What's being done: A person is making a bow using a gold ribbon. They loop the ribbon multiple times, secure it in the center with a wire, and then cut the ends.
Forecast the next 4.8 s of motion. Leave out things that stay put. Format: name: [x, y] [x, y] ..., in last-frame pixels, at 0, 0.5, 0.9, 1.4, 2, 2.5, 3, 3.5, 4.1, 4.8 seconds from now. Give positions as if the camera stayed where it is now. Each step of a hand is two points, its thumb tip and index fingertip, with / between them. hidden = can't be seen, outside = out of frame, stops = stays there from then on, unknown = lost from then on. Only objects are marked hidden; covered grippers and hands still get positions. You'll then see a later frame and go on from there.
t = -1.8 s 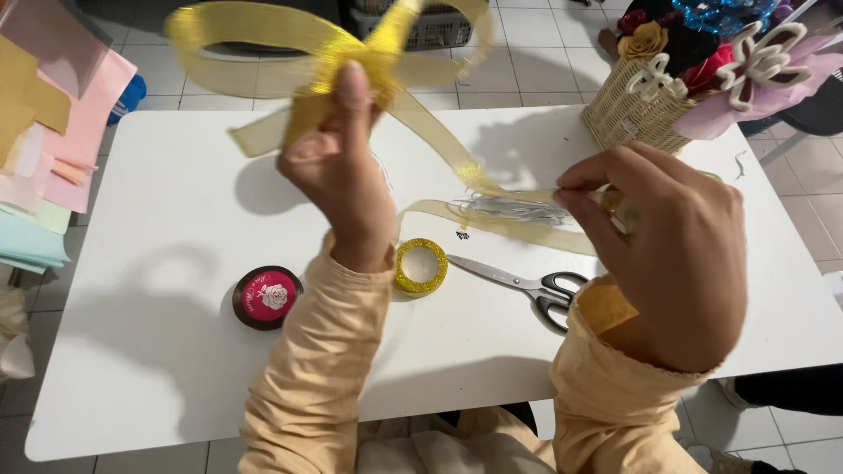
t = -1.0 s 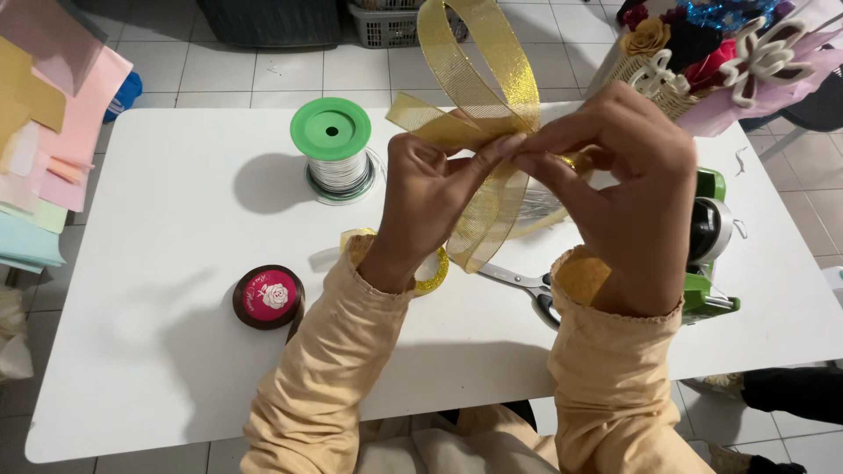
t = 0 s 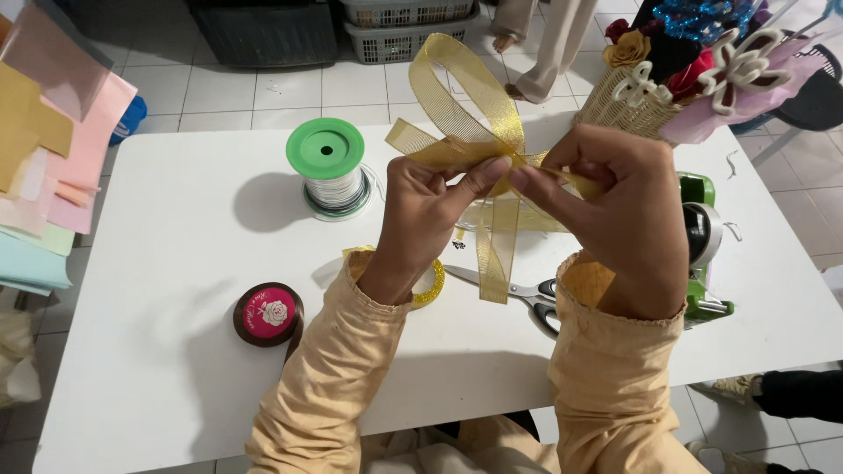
gold ribbon bow: [501, 155] [483, 142] [490, 144] [493, 148] [495, 159] [502, 165] [499, 172] [394, 226] [427, 142] [438, 148]
left hand: [505, 169]/[507, 150] [484, 149]/[482, 133] [490, 159]/[494, 144] [505, 171]/[505, 150] [494, 168]/[497, 146] [488, 164]/[499, 152] [488, 168]/[497, 156] [372, 219]/[397, 187] [393, 130]/[410, 115] [407, 154]/[407, 120]
right hand: [509, 173]/[558, 193] [502, 145]/[516, 166] [499, 146]/[534, 156] [508, 145]/[544, 157] [515, 147]/[524, 142] [523, 132]/[533, 144] [535, 130]/[531, 125] [559, 188]/[532, 159] [405, 228]/[419, 137] [525, 174]/[500, 178]

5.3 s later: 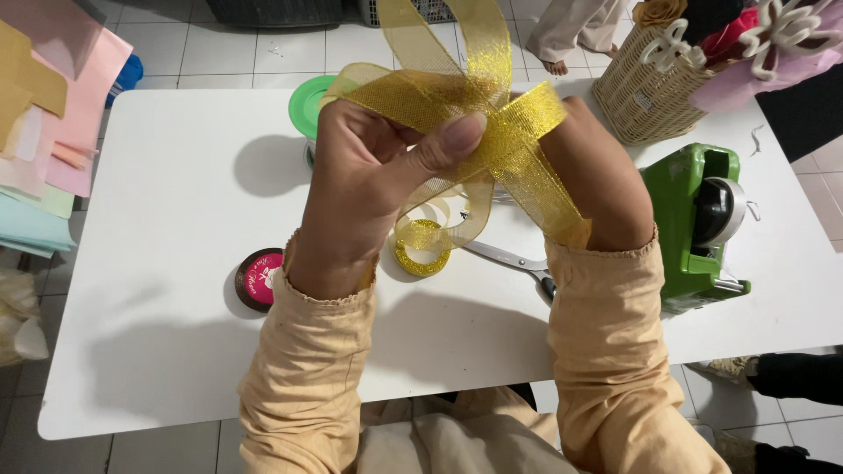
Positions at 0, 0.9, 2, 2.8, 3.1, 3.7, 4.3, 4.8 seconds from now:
gold ribbon bow: [501, 132] [521, 116] [504, 94] [488, 85] [488, 91] [485, 82] [479, 97] [486, 95]
left hand: [478, 126]/[487, 92] [509, 135]/[497, 107] [486, 100]/[477, 79] [470, 92]/[456, 97] [474, 99]/[457, 108] [476, 98]/[475, 84] [479, 107]/[457, 103] [479, 109]/[488, 116]
right hand: [510, 122]/[476, 87] [646, 42]/[615, 44] [557, 56]/[540, 70] [501, 111]/[515, 75] [489, 111]/[504, 71] [485, 106]/[501, 81] [482, 117]/[512, 94] [483, 118]/[493, 105]

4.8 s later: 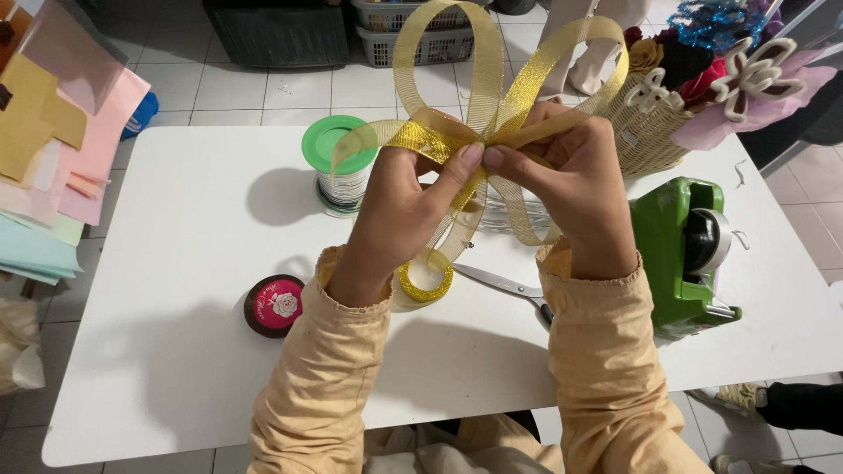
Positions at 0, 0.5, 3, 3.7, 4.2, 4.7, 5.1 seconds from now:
silver wire twist tie: hidden hidden [680, 209] [502, 271] [468, 165] [489, 153] [501, 157]
left hand: [479, 150]/[487, 155] [480, 158]/[474, 154] [482, 150]/[466, 151] [469, 148]/[458, 151] [476, 156]/[471, 142] [484, 164]/[484, 143] [484, 160]/[478, 147]
right hand: [483, 157]/[492, 146] [488, 165]/[487, 146] [776, 260]/[697, 235] [529, 273]/[504, 271] [476, 169]/[490, 171] [519, 144]/[529, 150] [519, 147]/[540, 157]

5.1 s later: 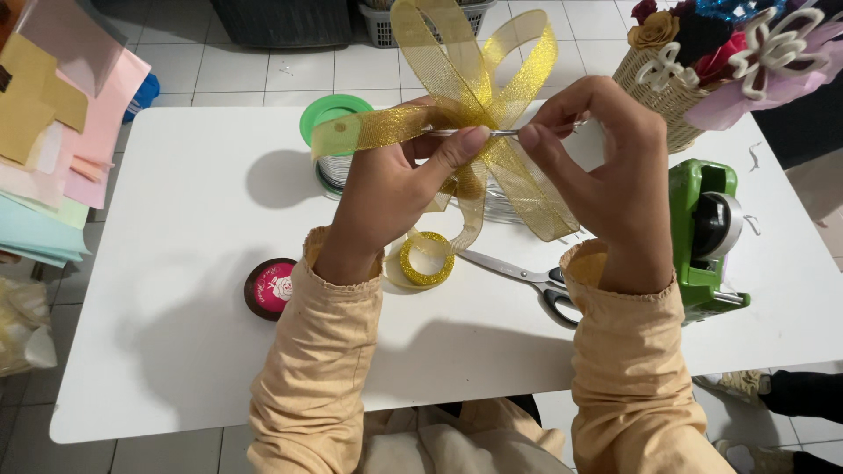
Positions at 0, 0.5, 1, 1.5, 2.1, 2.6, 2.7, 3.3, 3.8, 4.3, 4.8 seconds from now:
gold ribbon bow: [487, 126] [494, 124] [508, 177] [458, 288] [481, 256] [416, 261] [409, 269] [375, 231] [377, 212] [469, 251] [479, 292]
silver wire twist tie: [501, 133] [505, 131] [524, 204] [538, 194] [555, 182] [542, 158] [537, 163] [517, 141] [504, 118] [533, 169] [562, 220]
left hand: [482, 136]/[477, 123] [491, 135]/[490, 130] [499, 191]/[500, 183] [480, 271]/[511, 281] [496, 224]/[520, 244] [433, 205]/[478, 236] [432, 261]/[475, 255] [368, 223]/[442, 202] [427, 197]/[451, 178] [516, 237]/[529, 231] [544, 258]/[550, 278]
right hand: [520, 123]/[542, 133] [510, 123]/[526, 138] [541, 233]/[533, 183] [546, 305]/[501, 175] [598, 255]/[618, 207] [634, 151]/[627, 175] [621, 129]/[611, 150] [611, 118]/[603, 136] [659, 112]/[613, 80] [529, 245]/[510, 180] [562, 273]/[563, 222]

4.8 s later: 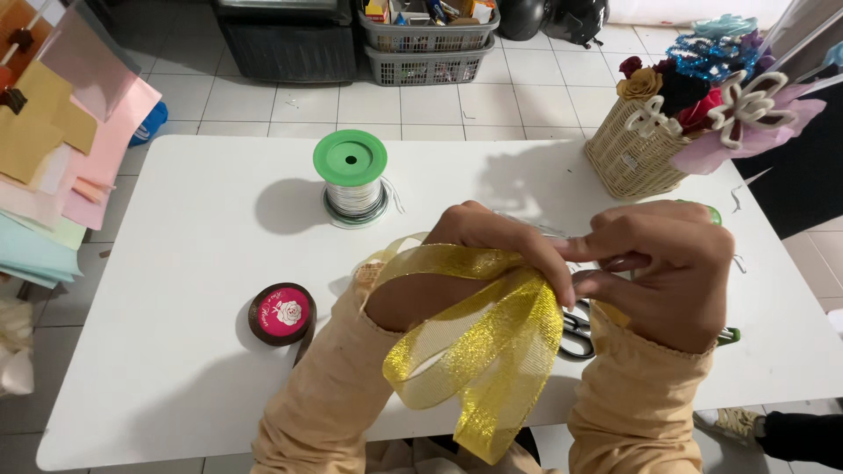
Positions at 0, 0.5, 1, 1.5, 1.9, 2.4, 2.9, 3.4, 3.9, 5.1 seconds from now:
gold ribbon bow: [494, 316] [501, 323] [498, 330] [498, 288] [558, 199] [564, 181] [553, 179] [532, 162] [536, 156] [496, 168]
silver wire twist tie: [566, 253] [568, 267] [562, 255] [555, 242] hidden hidden hidden hidden hidden [545, 193]
left hand: [553, 285]/[558, 304] [563, 303]/[568, 310] [553, 312]/[562, 330] [527, 273]/[550, 271] [416, 124]/[420, 114] [489, 244]/[491, 250] [520, 254]/[442, 191] [408, 172]/[394, 182] [464, 204]/[499, 182] [502, 171]/[488, 217]
right hand: [567, 301]/[565, 255] [563, 278]/[571, 259] [562, 317]/[559, 280] [548, 256]/[541, 247] [552, 165]/[560, 188] [574, 158]/[585, 159] [548, 163]/[551, 181] [531, 150]/[524, 164] [549, 141]/[533, 146] [503, 185]/[507, 175]

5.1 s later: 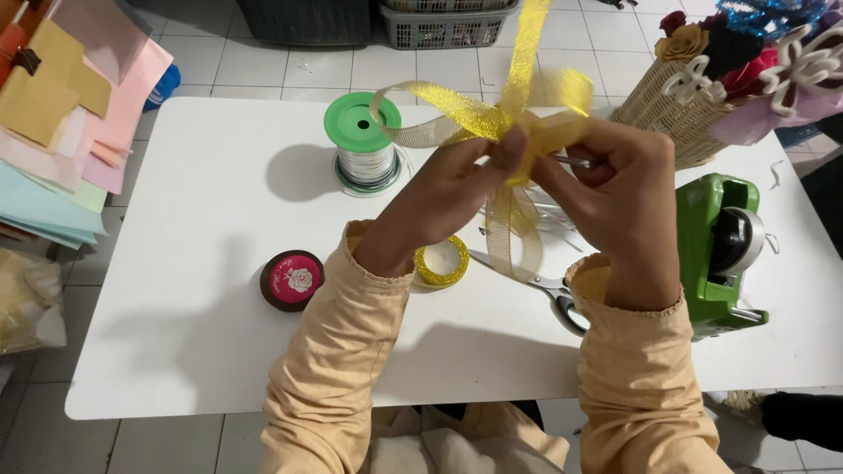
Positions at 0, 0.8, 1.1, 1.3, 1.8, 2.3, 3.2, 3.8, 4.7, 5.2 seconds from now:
gold ribbon bow: [516, 132] [524, 135] [517, 138] [517, 135] [530, 144] [543, 136] [528, 223] [520, 232] [492, 258] [418, 221]
silver wire twist tie: [569, 161] [592, 151] [581, 154] [580, 153] hidden hidden hidden [600, 199] [601, 223] [557, 187]
left hand: [523, 134]/[505, 186] [561, 249]/[559, 165] [545, 164]/[528, 174] [530, 141]/[535, 134] [534, 188]/[527, 157] [534, 147]/[524, 145] [556, 254]/[604, 131] [552, 231]/[562, 200] [562, 278]/[560, 253] [488, 223]/[506, 216]
right hand: [523, 151]/[528, 141] [540, 136]/[543, 134] [533, 148]/[539, 141] [529, 149]/[539, 142] [524, 152]/[536, 160] [520, 169]/[542, 157] [536, 228]/[542, 222] [554, 209]/[554, 209] [599, 236]/[593, 222] [604, 191]/[611, 185]

